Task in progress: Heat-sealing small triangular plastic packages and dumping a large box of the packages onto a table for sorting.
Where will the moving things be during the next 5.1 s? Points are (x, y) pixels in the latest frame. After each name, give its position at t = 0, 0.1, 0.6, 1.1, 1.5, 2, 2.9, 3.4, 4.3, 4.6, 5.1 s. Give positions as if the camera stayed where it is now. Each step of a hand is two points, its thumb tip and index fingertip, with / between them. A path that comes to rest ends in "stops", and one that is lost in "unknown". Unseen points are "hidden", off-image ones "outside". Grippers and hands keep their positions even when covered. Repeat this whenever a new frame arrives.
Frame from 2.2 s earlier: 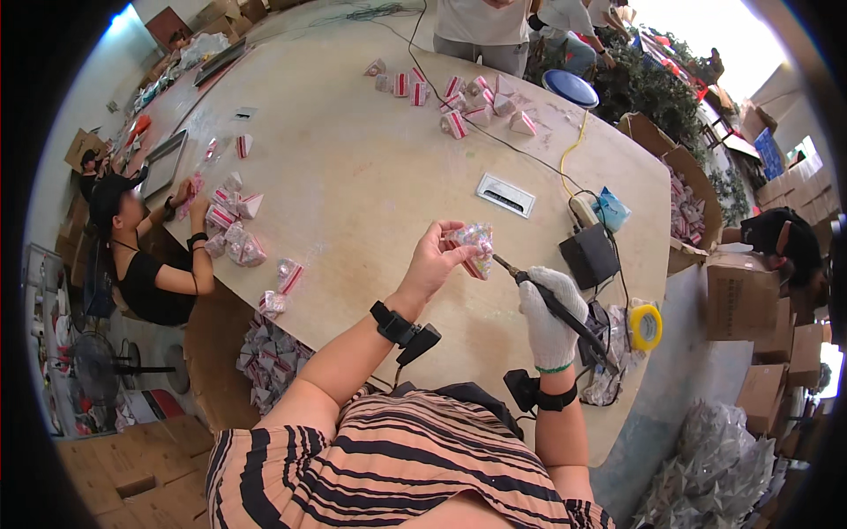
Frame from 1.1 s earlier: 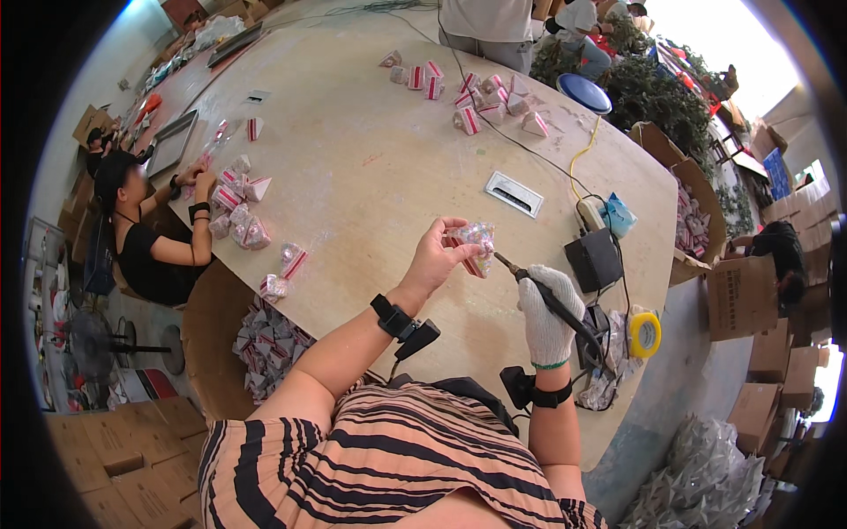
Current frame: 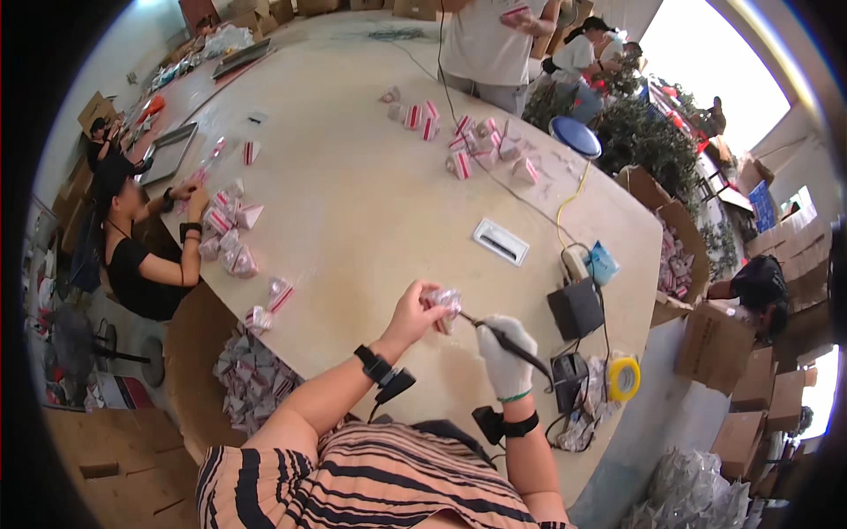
black soldering iron: (506, 341) (496, 337) (525, 333) (522, 333) (543, 319) (541, 347) (535, 355) (533, 351) (510, 347) (491, 348) (494, 351)
triangular pink-striped package: (443, 307) (436, 309) (334, 289) (262, 274) stops
triangular pink-striped package: (458, 164) (458, 164) (458, 164) (458, 170) (448, 230) (472, 285) (469, 291) (468, 288) (409, 301) (410, 306) (417, 306)
left hand: (447, 309)/(438, 290) (440, 309)/(432, 291) (372, 226)/(376, 207) (450, 173)/(458, 165) (440, 245)/(436, 228) (464, 296)/(459, 271) (462, 305)/(456, 274) (457, 305)/(454, 271) (404, 310)/(401, 287) (409, 314)/(403, 287) (415, 317)/(408, 286)
right hand: (487, 329)/(490, 323) (477, 328)/(481, 323) (505, 326)/(507, 323) (507, 326)/(511, 322) (528, 311)/(533, 304) (523, 336)/(529, 324) (515, 342)/(523, 330) (512, 336)/(517, 325) (499, 342)/(500, 328) (472, 341)/(475, 327) (476, 345)/(478, 331)

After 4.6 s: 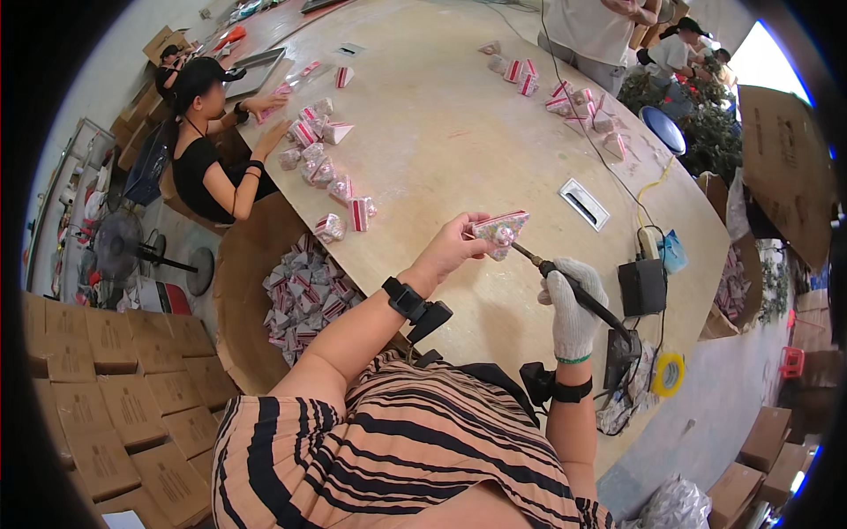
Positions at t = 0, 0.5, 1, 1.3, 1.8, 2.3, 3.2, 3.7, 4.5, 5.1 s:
black soldering iron: (572, 287) (574, 291) (576, 287) (589, 297) (586, 293) (589, 286) (630, 298) (615, 273) (622, 305) (612, 331)
triangular pink-striped package: (340, 188) (340, 188) (340, 188) (340, 188) (340, 188) (300, 169) hidden hidden hidden hidden
triangular pink-striped package: (499, 233) (506, 234) (498, 236) (381, 214) (362, 205) (298, 195) hidden hidden hidden hidden
triangular pink-striped package: (528, 83) (528, 83) (528, 83) (528, 83) (528, 83) (528, 83) (528, 83) (525, 86) (562, 192) (541, 228)
triangular pink-striped package: (513, 71) (513, 71) (513, 71) (513, 71) (513, 71) (513, 71) (513, 71) (512, 73) (561, 175) (542, 215)
triangular pink-striped package: (360, 213) (360, 213) (360, 213) (360, 213) (352, 195) hidden hidden hidden hidden hidden
triangular pink-striped package: (330, 227) (330, 227) (330, 227) (330, 227) (322, 215) (284, 199) hidden hidden hidden hidden
left hand: (493, 244)/(489, 219) (498, 248)/(495, 219) (493, 254)/(488, 221) (396, 228)/(378, 210) (373, 229)/(361, 196) (339, 200)/(323, 174) (495, 139)/(498, 112) (513, 93)/(504, 63) (557, 209)/(562, 196) (526, 229)/(525, 214)
right hand: (556, 275)/(560, 264) (559, 280)/(562, 269) (564, 282)/(567, 271) (582, 288)/(581, 284) (575, 284)/(577, 280) (576, 278)/(579, 271) (625, 290)/(630, 289) (625, 278)/(633, 276) (616, 297)/(623, 297) (604, 320)/(612, 312)

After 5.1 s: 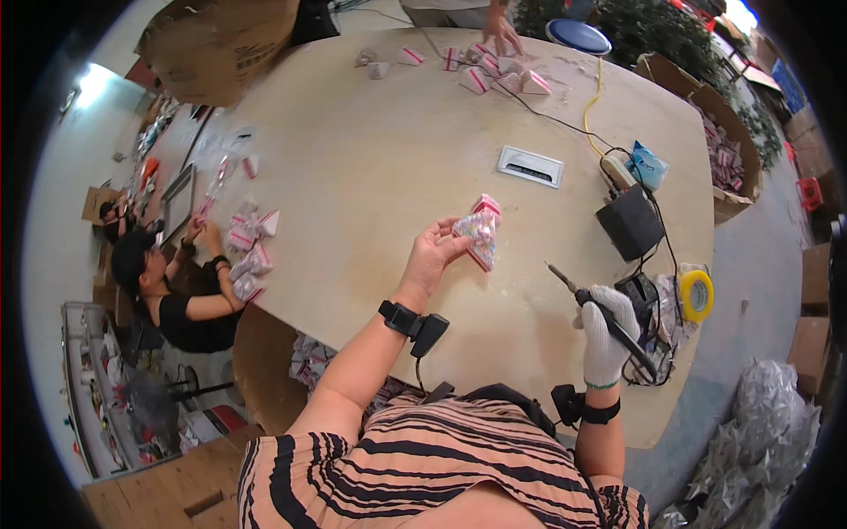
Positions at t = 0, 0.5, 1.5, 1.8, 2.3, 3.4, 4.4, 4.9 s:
black soldering iron: (602, 315) (586, 340) (586, 348) (586, 346) (574, 330) (602, 295) (595, 318) (591, 317)
triangular pink-striped package: (478, 239) (494, 288) (494, 297) (495, 296) (489, 290) hidden (432, 294) (432, 294)
triangular pink-striped package: (487, 208) (487, 208) (487, 208) (487, 208) (487, 208) (507, 229) (511, 255) (507, 254)
left hand: (469, 241)/(463, 222) (487, 276)/(474, 247) (493, 285)/(477, 255) (496, 285)/(478, 254) (491, 286)/(478, 257) (494, 248)/(494, 236) (501, 288)/(511, 274) (497, 289)/(508, 276)
right hand: (588, 307)/(594, 293) (558, 329)/(569, 315) (557, 334)/(567, 321) (558, 332)/(568, 320) (548, 321)/(555, 310) (585, 287)/(590, 276) (569, 304)/(579, 292) (564, 304)/(574, 294)

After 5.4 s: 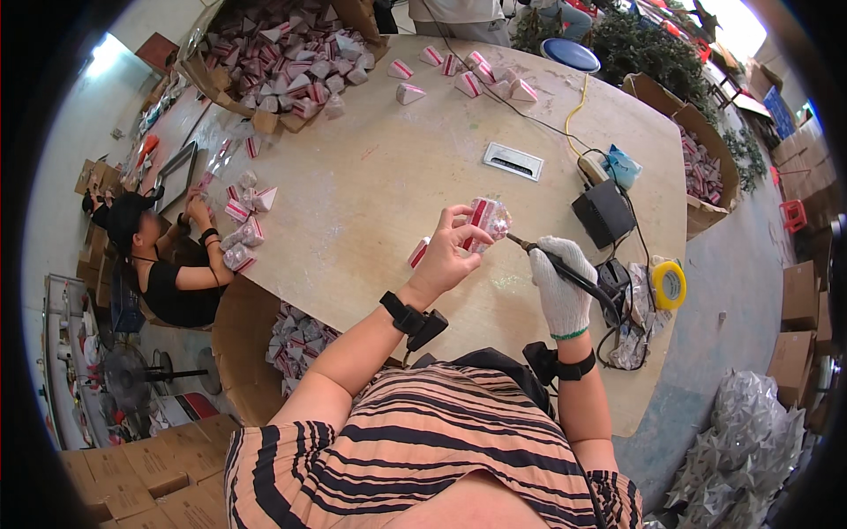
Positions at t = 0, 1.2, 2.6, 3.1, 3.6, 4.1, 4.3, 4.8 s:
black soldering iron: (559, 266) (583, 306) (638, 314) (610, 302) stops
large cardboard box: (281, 60) (281, 60) (281, 60) (281, 60) (281, 60) (312, 97) (313, 113) (353, 121)
triangular pink-striped package: (420, 251) hidden (377, 244) (367, 260) (325, 263) (288, 267) (273, 268) (273, 268)
triangular pink-striped package: (487, 221) (413, 240) (398, 278) (398, 290) (284, 278) stops
left hand: (477, 254)/(489, 243) (423, 266)/(424, 229) (380, 278)/(377, 254) (405, 289)/(399, 259) (314, 238)/(295, 216) (280, 187)/(298, 191) (306, 201)/(327, 204) (342, 233)/(362, 227)
right hand: (535, 257)/(543, 249) (584, 293)/(584, 286) (641, 306)/(638, 305) (611, 312)/(608, 321) (418, 163)/(416, 164) (378, 129)/(381, 121) (404, 149)/(407, 139) (471, 176)/(466, 165)

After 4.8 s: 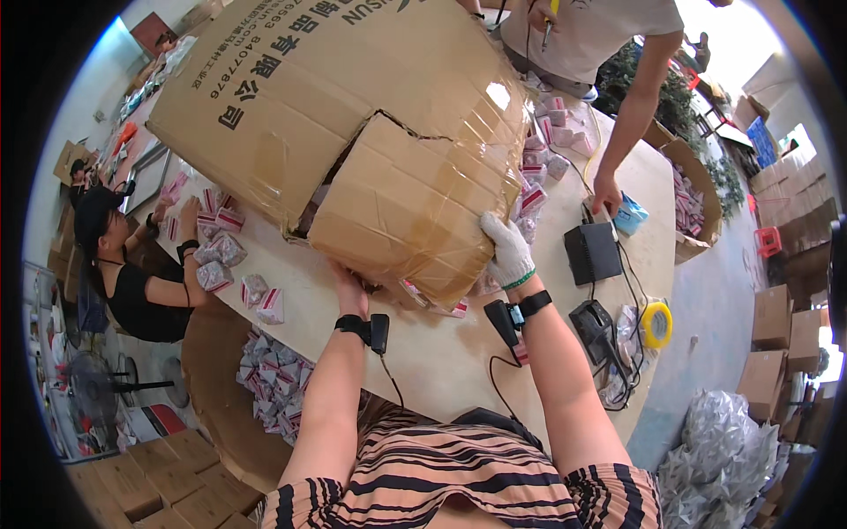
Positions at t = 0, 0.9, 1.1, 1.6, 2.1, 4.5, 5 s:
large cardboard box: (357, 139) (343, 137) (344, 129) (404, 98) (486, 126) (505, 143) (459, 180)
left hand: (328, 260)/(346, 252) (154, 169)/(185, 151) (147, 164)/(174, 143) (189, 105)/(193, 91) outside unknown
right hand: (485, 216)/(477, 201) (531, 269)/(522, 256) (542, 264)/(528, 257) (570, 246)/(549, 245) (559, 232)/(552, 225) (596, 280)/(574, 270) (576, 302)/(559, 287)

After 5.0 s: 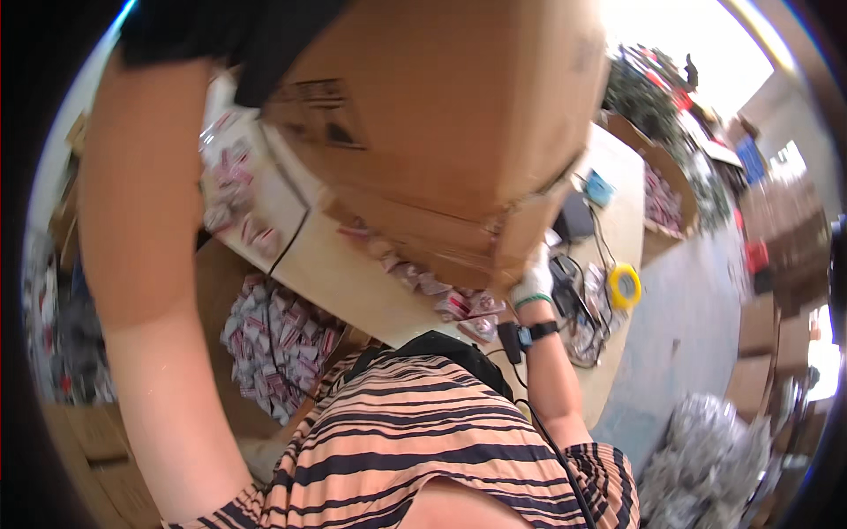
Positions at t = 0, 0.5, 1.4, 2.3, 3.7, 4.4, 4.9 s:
large cardboard box: (443, 132) (440, 118) (417, 103) (426, 34) (417, 18) outside outside
right hand: (543, 243)/(528, 233) (565, 224)/(548, 215) (581, 211)/(572, 203) (572, 163)/(565, 164) (584, 88)/(587, 82) (546, 19)/(544, 5) outside

